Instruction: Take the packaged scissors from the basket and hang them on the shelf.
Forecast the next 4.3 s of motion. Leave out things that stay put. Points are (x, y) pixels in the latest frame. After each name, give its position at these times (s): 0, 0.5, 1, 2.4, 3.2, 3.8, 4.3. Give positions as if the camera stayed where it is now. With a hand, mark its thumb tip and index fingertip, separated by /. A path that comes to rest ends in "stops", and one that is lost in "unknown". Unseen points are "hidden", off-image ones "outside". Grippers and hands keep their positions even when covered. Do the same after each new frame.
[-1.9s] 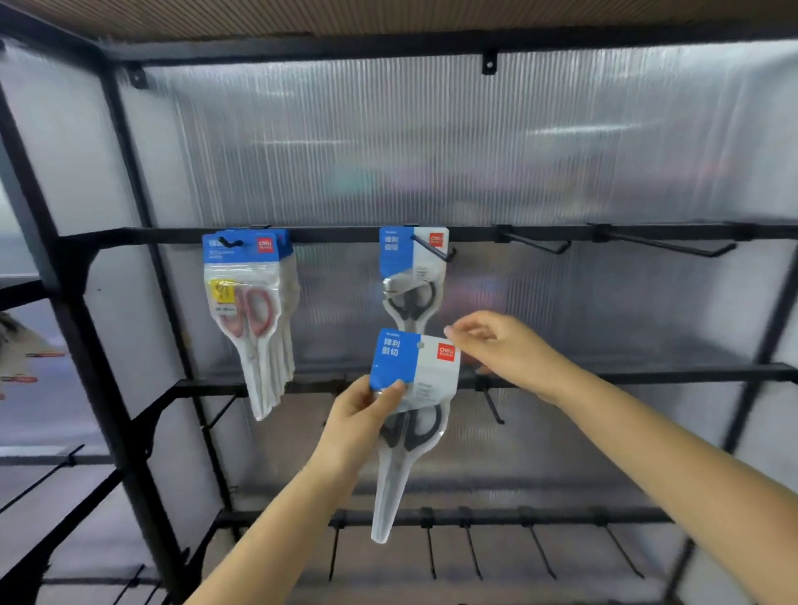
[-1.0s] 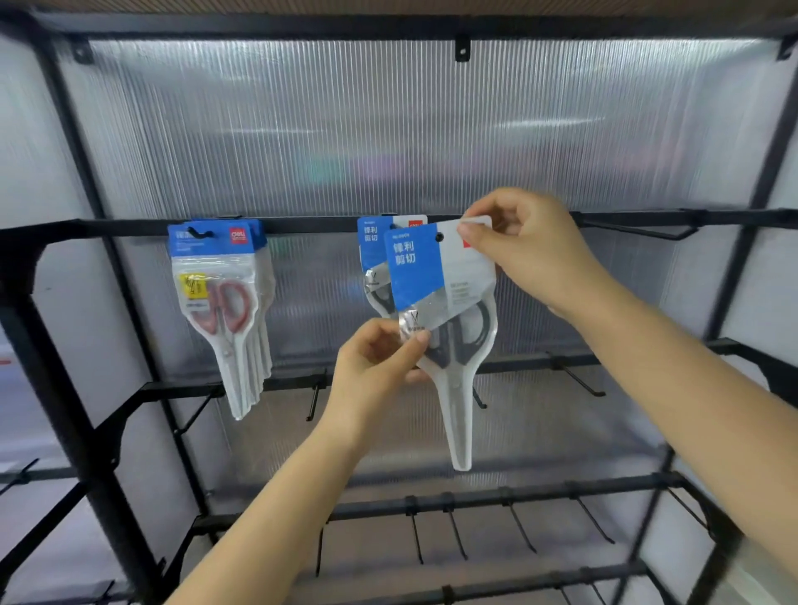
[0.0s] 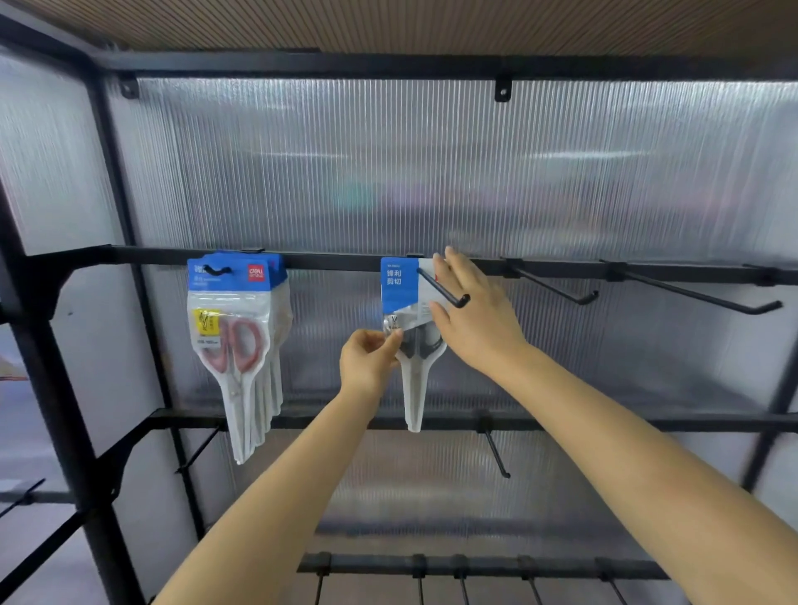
left hand: (398, 330)/(390, 340) (399, 348)/(388, 343) outside/(666, 587) outside outside outside outside
right hand: (437, 296)/(439, 246) (451, 329)/(461, 275) outside outside outside outside outside

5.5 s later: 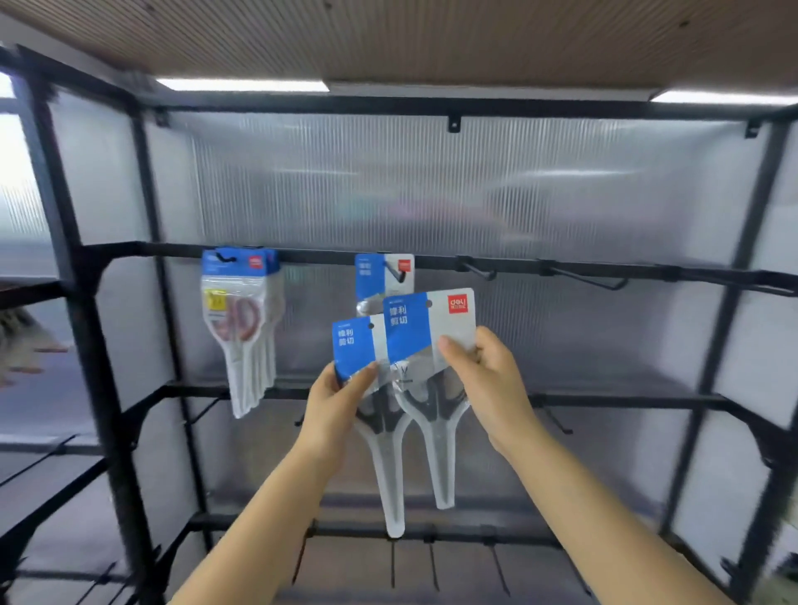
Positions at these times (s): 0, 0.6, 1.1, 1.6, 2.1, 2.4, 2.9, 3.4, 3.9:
grey scissors pack with blue and white card: (433, 380) (388, 350) (388, 352) (374, 318) (360, 304) (328, 306) (328, 306) (328, 306) hidden
grey scissors pack with blue and white card: (374, 405) (336, 379) (335, 378) (325, 376) (337, 380) (374, 395) (412, 356) (406, 355) (391, 323)
left hand: (377, 366)/(373, 359) (331, 345)/(329, 335) (330, 344)/(329, 334) (321, 344)/(320, 334) (336, 350)/(335, 342) (377, 367)/(376, 354) (390, 374)/(383, 375) (385, 361)/(378, 358) (374, 323)/(368, 331)
right hand: (440, 337)/(439, 336) (415, 283)/(410, 295) (414, 286)/(414, 297) (404, 278)/(408, 287) (403, 285)/(414, 280) (395, 329)/(398, 327) (415, 273)/(417, 273) (417, 269)/(417, 268) (411, 271)/(409, 256)

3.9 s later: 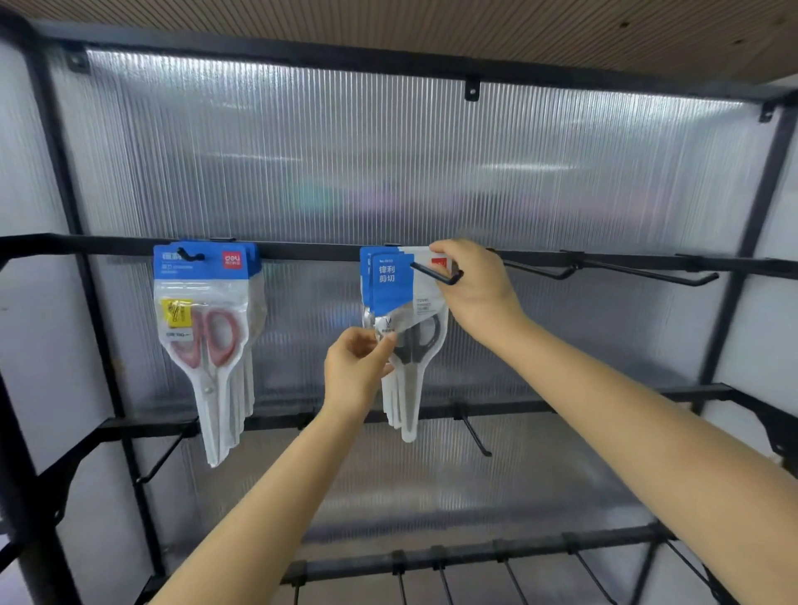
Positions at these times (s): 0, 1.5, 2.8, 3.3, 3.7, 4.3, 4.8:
left hand: (390, 332)/(384, 343) outside outside outside outside outside outside
right hand: (437, 267)/(431, 249) outside outside outside outside outside outside

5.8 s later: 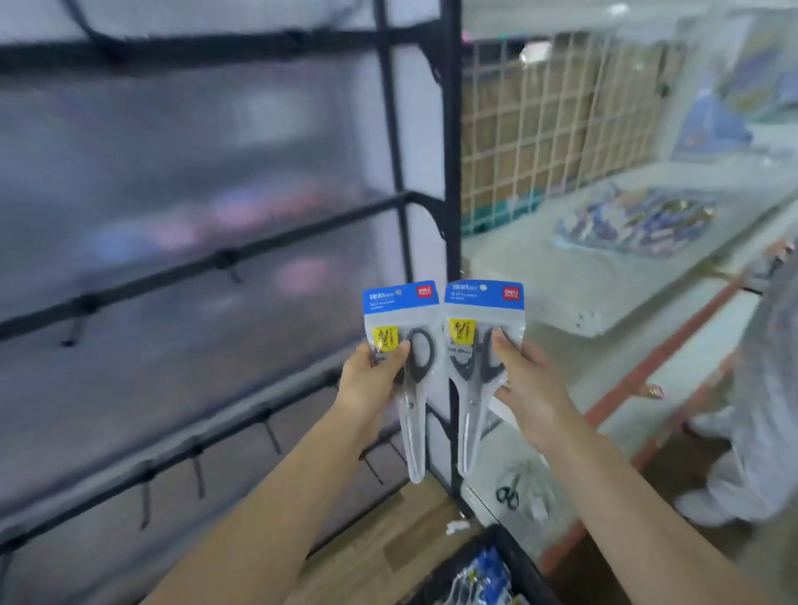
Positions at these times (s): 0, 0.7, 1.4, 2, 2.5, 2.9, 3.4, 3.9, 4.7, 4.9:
grey scissors pack with yellow sticker: (479, 359) (3, 456) hidden hidden hidden outside outside hidden hidden hidden
grey scissors pack with yellow sticker: (407, 362) (21, 432) outside outside outside outside outside outside outside outside
left hand: (406, 346)/(405, 347) (28, 393)/(36, 397) outside outside outside outside outside outside outside outside
right hand: (490, 333)/(476, 325) (171, 344)/(141, 353) outside outside outside outside outside outside outside outside

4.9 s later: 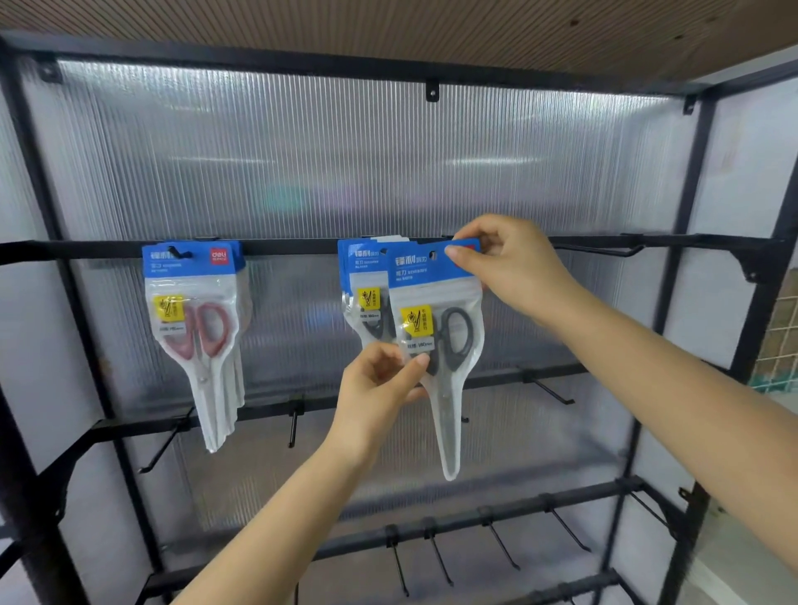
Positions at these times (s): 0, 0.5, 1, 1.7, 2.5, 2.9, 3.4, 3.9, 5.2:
grey scissors pack with yellow sticker: (439, 337) (420, 337) (387, 314) (373, 307) stops
left hand: (421, 358)/(419, 364) (401, 350)/(402, 356) (370, 323)/(368, 331) (390, 338)/(380, 340) outside outside outside outside outside
right hand: (444, 247)/(446, 246) (430, 254)/(431, 252) (401, 281)/(409, 232) (454, 333)/(457, 286) outside outside outside outside outside

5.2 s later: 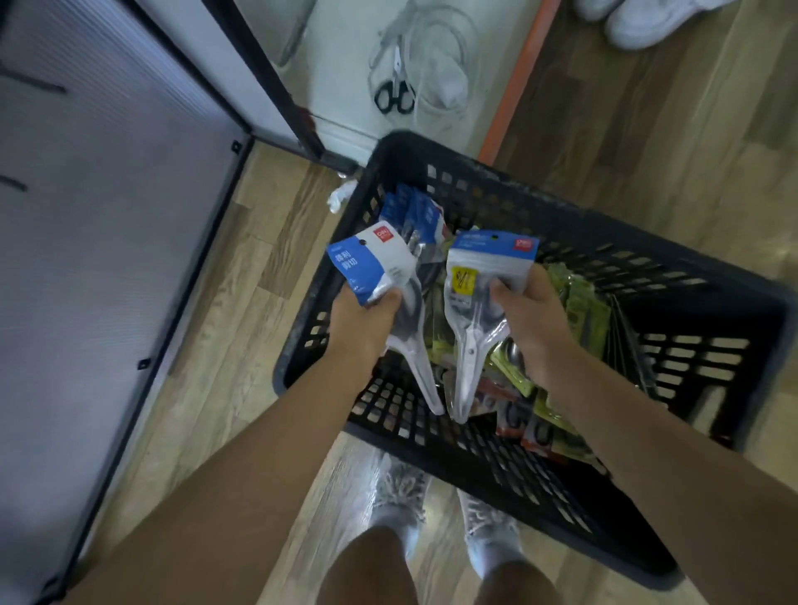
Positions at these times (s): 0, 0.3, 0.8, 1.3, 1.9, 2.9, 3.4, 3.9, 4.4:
left hand: (396, 289)/(388, 277) (307, 17)/(313, 74) unknown
right hand: (494, 281)/(494, 262) outside unknown

